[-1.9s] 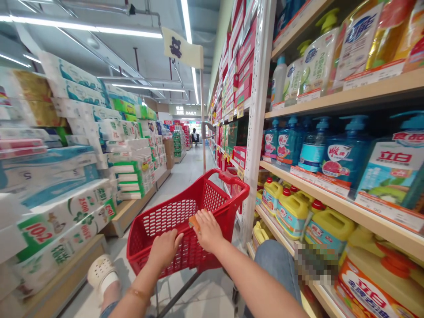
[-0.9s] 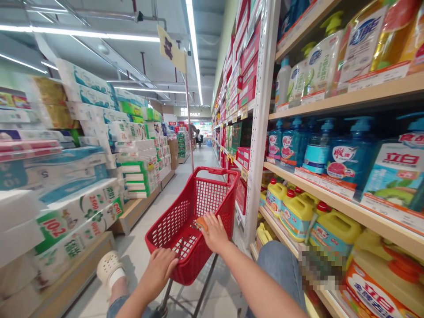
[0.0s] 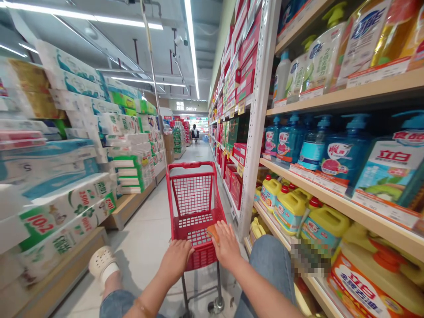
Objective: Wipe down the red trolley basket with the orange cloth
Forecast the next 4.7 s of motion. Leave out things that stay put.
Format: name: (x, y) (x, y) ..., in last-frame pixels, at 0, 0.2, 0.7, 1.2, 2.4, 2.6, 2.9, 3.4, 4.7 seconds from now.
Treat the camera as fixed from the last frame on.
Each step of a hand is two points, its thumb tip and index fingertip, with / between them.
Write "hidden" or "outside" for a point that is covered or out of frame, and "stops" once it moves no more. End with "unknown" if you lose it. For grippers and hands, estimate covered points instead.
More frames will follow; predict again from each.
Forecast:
red shopping trolley: (195, 216) (193, 216) (189, 215) (184, 217) (177, 227) (180, 226) (180, 224) (183, 220) (182, 213)
orange cloth: (212, 231) (200, 238) (211, 232) (218, 231) (190, 221) (200, 216) (204, 211) (199, 207) (197, 217)
left hand: (193, 248)/(189, 252) (197, 251)/(195, 252) (205, 247)/(201, 242) (202, 229)/(196, 227) (184, 223)/(181, 225) (180, 220)/(178, 214) (146, 221)/(137, 224) (156, 223)/(148, 234) (182, 203)/(178, 208)
right hand: (212, 240)/(212, 226) (203, 246)/(203, 230) (215, 239)/(213, 226) (218, 239)/(219, 224) (193, 226)/(197, 211) (199, 223)/(202, 207) (204, 215)/(208, 203) (199, 212)/(200, 202) (195, 225)/(197, 205)

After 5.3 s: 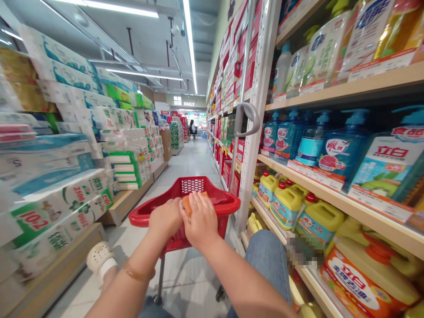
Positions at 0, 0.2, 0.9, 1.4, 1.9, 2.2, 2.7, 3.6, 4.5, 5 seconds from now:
red shopping trolley: (189, 212) (190, 215) (192, 215) (193, 214) (190, 213) (188, 214) (183, 216) (180, 219) (185, 215) (192, 213)
orange cloth: (188, 204) (195, 208) (191, 203) (202, 198) (204, 203) (203, 206) (207, 205) (203, 201) (196, 212) (198, 227)
left hand: (180, 203)/(179, 206) (176, 208)/(171, 215) (184, 213)/(180, 222) (182, 213)/(181, 227) (187, 208)/(193, 215) (188, 206)/(192, 212) (185, 204)/(184, 215) (173, 221)/(165, 229) (173, 244)/(171, 256) (180, 239)/(179, 246)
right hand: (187, 209)/(192, 193) (186, 220)/(193, 192) (188, 209)/(190, 193) (202, 201)/(201, 190) (203, 205)/(199, 200) (201, 209)/(201, 203) (204, 208)/(208, 198) (199, 206)/(202, 195) (193, 219)/(195, 208) (196, 233)/(197, 220)

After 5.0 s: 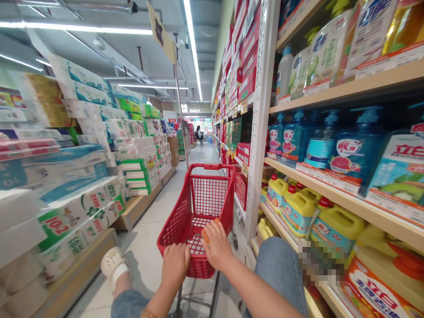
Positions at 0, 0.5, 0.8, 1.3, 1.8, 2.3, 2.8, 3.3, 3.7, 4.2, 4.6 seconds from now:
red shopping trolley: (199, 219) (203, 216) (204, 217) (196, 219) (190, 219) (184, 221) (180, 226) (183, 229) (186, 229) (191, 224) (191, 219)
orange cloth: (205, 234) (214, 240) (225, 232) (224, 228) (223, 231) (221, 230) (208, 226) (202, 222) (202, 220) (200, 213) (208, 208)
left hand: (188, 246)/(187, 254) (199, 245)/(197, 252) (204, 249)/(202, 253) (210, 250)/(209, 253) (215, 242)/(210, 240) (211, 230)/(204, 230) (200, 227)/(195, 230) (188, 228)/(189, 227) (155, 229)/(146, 236) (166, 225)/(160, 237) (170, 226)/(174, 234)
right hand: (204, 240)/(204, 227) (215, 244)/(215, 230) (225, 237)/(224, 225) (225, 234)/(225, 223) (224, 238)/(224, 225) (220, 236)/(224, 222) (210, 231)/(213, 217) (204, 227)/(206, 213) (202, 226)/(204, 212) (202, 217)/(200, 208) (210, 211)/(208, 203)

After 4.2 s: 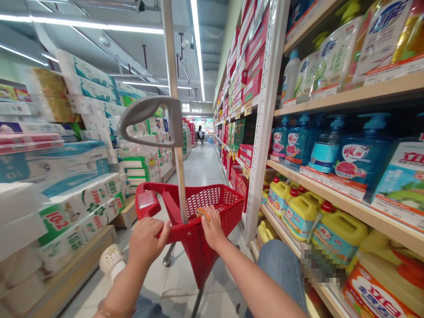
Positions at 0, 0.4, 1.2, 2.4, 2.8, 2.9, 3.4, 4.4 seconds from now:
red shopping trolley: (193, 223) (194, 218) (192, 218) (200, 212) (200, 216) (201, 216) stops
orange cloth: (203, 212) (210, 207) (223, 217) (199, 199) (208, 204) (210, 203) (209, 196) (220, 196)
left hand: (169, 223)/(163, 235) (174, 224)/(177, 232) (209, 221)/(209, 224) (187, 201)/(184, 204) (190, 204)/(186, 211) (192, 204)/(188, 210) (193, 203)/(189, 211) (201, 204)/(204, 211)
right hand: (204, 217)/(202, 207) (213, 211)/(211, 203) (223, 224)/(219, 209) (199, 201)/(204, 189) (205, 215)/(202, 192) (207, 214)/(205, 192) (206, 199)/(208, 187) (217, 197)/(217, 191)

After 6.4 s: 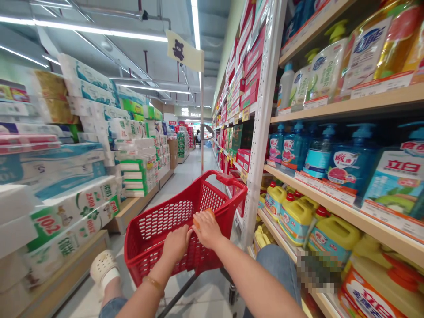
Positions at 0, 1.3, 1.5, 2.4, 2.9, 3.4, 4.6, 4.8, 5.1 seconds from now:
red shopping trolley: (184, 228) (199, 222) (202, 222) (202, 217) (198, 219) (191, 222) (180, 231) (181, 231) (188, 229)
orange cloth: (207, 215) (205, 240) (215, 228) (227, 229) (227, 231) (226, 233) (221, 219) (210, 218) (214, 215)
left hand: (190, 231)/(187, 235) (201, 257)/(197, 260) (194, 251)/(190, 253) (206, 246)/(204, 249) (216, 250)/(212, 247) (217, 240)/(210, 236) (192, 228)/(186, 231) (191, 227)/(189, 232) (175, 221)/(167, 210)
right hand: (194, 226)/(194, 215) (202, 246)/(199, 236) (213, 233)/(211, 225) (226, 231)/(224, 225) (226, 234)/(225, 224) (224, 236)/(224, 226) (217, 220)/(218, 212) (209, 221)/(210, 213) (212, 219)/(211, 211)

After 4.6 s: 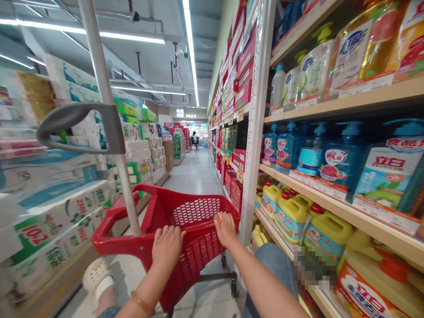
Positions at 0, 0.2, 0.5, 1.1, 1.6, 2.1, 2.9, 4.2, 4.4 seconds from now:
red shopping trolley: (176, 234) (176, 234) (183, 231) (185, 228) (185, 225) (179, 225) (175, 225) (189, 225) (187, 227)
orange cloth: (217, 220) (206, 219) (210, 216) (205, 215) (210, 211) (220, 212) (203, 217) (201, 204) (200, 208)
left hand: (187, 230)/(182, 234) (187, 230)/(184, 234) (168, 224)/(160, 213) (164, 240)/(167, 241) (181, 233)/(179, 242) (205, 224)/(202, 232) (186, 214)/(184, 217) (180, 225)/(178, 237) (177, 224)/(182, 234)
right hand: (213, 221)/(214, 213) (205, 222)/(206, 214) (208, 220)/(207, 212) (206, 217)/(203, 212) (210, 214)/(205, 208) (219, 217)/(217, 205) (203, 219)/(203, 206) (198, 206)/(198, 199) (198, 210)/(196, 202)

